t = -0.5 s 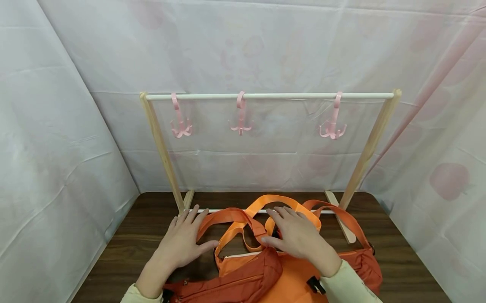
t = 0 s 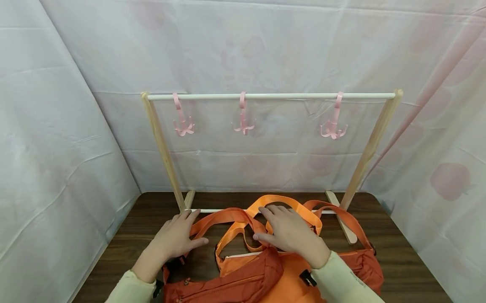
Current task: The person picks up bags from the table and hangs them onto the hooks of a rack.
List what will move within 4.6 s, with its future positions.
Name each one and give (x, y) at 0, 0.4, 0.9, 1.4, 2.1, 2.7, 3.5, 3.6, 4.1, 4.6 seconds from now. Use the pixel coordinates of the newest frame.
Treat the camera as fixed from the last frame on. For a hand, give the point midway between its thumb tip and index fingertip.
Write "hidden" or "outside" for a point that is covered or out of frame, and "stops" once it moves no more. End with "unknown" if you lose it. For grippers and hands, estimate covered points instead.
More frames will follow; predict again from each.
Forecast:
rust-orange fanny pack with zipper cords: (230, 284) (230, 284) (230, 284) (230, 283) (230, 284) (229, 284) (224, 286) (224, 285) (217, 278) (209, 270)
left hand: (203, 227) (201, 229) (203, 229) (203, 230) (199, 229) (194, 215) (178, 198) (176, 197) (175, 193) (171, 199)
right hand: (255, 224) (251, 224) (245, 223) (239, 221) (240, 218) (234, 202) (218, 222) (219, 223) (226, 212) (228, 204)

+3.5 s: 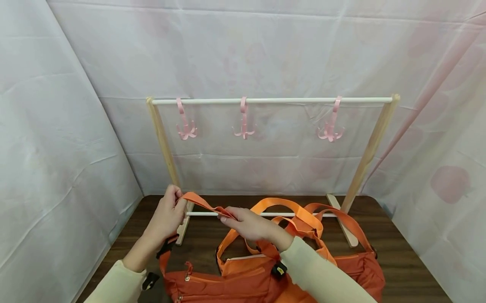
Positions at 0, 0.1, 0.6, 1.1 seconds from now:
rust-orange fanny pack with zipper cords: (226, 285) (225, 285) (218, 277) (211, 268)
right hand: (219, 223) (220, 224) (227, 214) (229, 205)

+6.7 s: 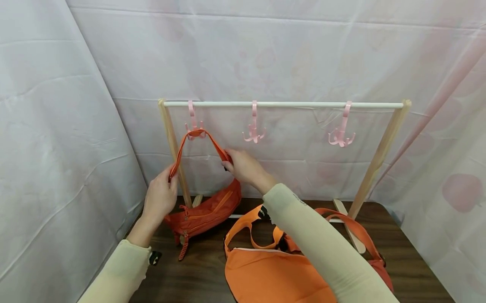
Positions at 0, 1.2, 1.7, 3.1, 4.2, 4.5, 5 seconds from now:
left hand: (174, 168) (171, 173) (175, 172) (202, 181) (245, 217) (247, 221) (247, 222)
right hand: (221, 162) (230, 164) (242, 170) (271, 186) (284, 208) (286, 211) (291, 213)

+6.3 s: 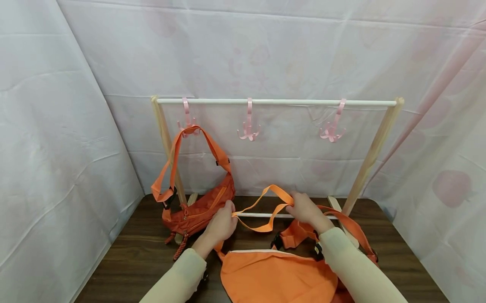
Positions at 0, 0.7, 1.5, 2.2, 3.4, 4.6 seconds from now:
bright orange fanny pack with white zipper: (277, 277) (278, 276) (275, 280) (274, 281) (269, 273) (256, 224)
left hand: (233, 217) (232, 198) (244, 192) (249, 190) (233, 181) (216, 133)
right hand: (287, 204) (285, 194) (274, 195) (271, 189) (274, 179) (272, 146)

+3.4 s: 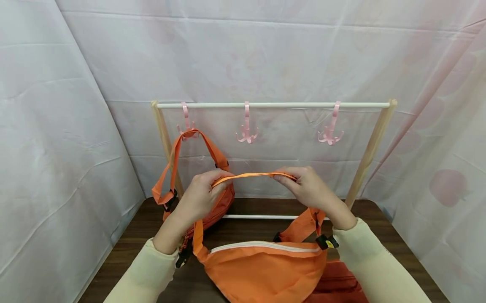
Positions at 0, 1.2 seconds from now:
bright orange fanny pack with white zipper: (266, 271) (253, 222)
left hand: (232, 182) (215, 135)
right hand: (271, 180) (269, 147)

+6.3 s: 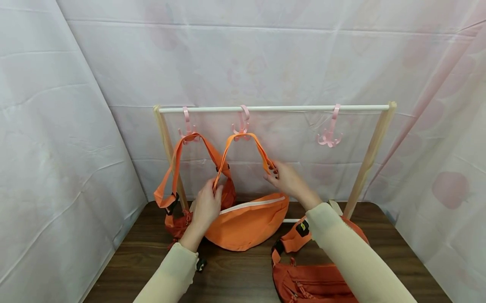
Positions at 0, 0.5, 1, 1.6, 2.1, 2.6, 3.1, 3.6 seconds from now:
left hand: (218, 183) (216, 185) (215, 190) (214, 194) (216, 198) (222, 203) (231, 207) (247, 213)
right hand: (264, 174) (268, 175) (274, 179) (281, 185) (285, 189) (293, 195) (302, 200) (312, 203)

